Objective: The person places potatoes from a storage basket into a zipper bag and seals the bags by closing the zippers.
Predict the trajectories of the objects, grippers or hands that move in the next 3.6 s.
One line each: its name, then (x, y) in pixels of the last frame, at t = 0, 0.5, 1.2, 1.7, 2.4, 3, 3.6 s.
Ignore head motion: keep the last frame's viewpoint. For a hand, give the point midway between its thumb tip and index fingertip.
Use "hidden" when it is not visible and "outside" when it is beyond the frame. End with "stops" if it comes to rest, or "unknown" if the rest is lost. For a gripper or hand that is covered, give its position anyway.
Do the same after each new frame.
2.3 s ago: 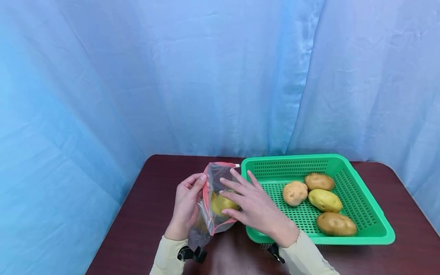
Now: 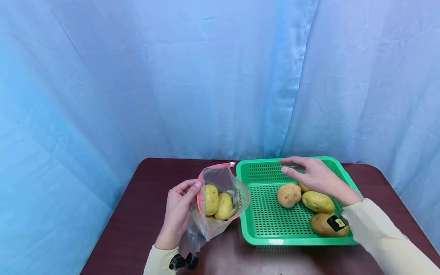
round tan potato: (289, 196) (289, 196) (289, 196) (289, 196) (288, 195) (286, 188) (283, 182)
right hand: (284, 166) (294, 167) (290, 184) (286, 191) (286, 194) (285, 188) (283, 183)

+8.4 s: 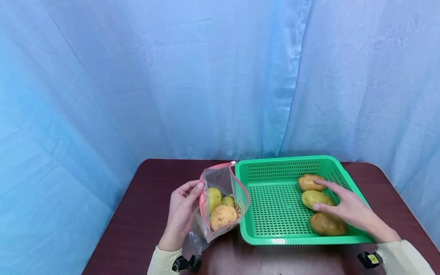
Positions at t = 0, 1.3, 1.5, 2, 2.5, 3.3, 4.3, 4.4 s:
oblong yellow potato: (318, 201) (317, 200) (317, 199) (318, 199) (322, 196) (320, 194) (300, 190) (296, 190)
right hand: (317, 191) (312, 197) (311, 197) (314, 195) (320, 193) (319, 193) (302, 191) (299, 191)

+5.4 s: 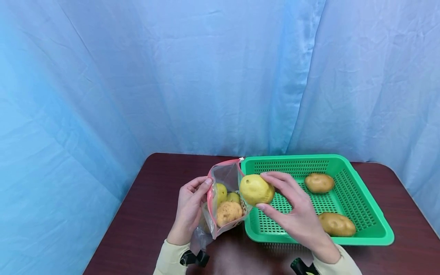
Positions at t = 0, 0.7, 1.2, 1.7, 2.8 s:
clear zipper bag with pink seal: (225, 202) (225, 202) (222, 202) (222, 203) (213, 207)
yellow potato with dark spot: (220, 195) (220, 195) (220, 195) (220, 195) (209, 201)
round tan potato: (230, 213) (230, 213) (230, 213) (230, 213) (217, 219)
oblong yellow potato: (257, 189) (234, 184) (229, 183) (229, 190) (225, 185)
left hand: (216, 180) (215, 179) (213, 178) (212, 178) (192, 179)
right hand: (262, 192) (238, 184) (232, 183) (233, 183) (236, 177)

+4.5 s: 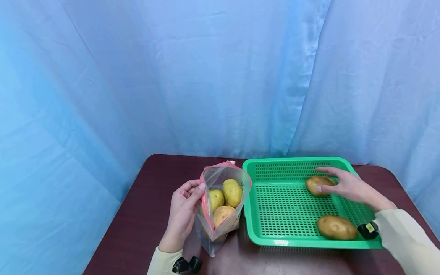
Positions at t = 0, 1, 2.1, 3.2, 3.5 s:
smaller brown potato: (320, 186) (314, 188) (316, 185) (312, 175) (304, 176)
right hand: (317, 177) (313, 183) (312, 184) (310, 174) (303, 174)

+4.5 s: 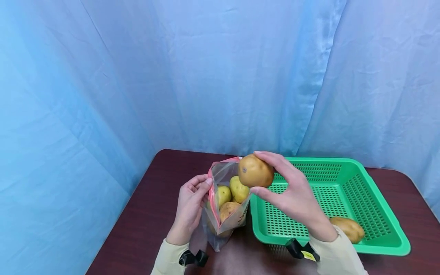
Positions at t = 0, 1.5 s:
yellow potato with dark spot: (223, 196) (208, 199)
smaller brown potato: (256, 172) (217, 186)
left hand: (216, 178) (207, 168)
right hand: (256, 173) (244, 174)

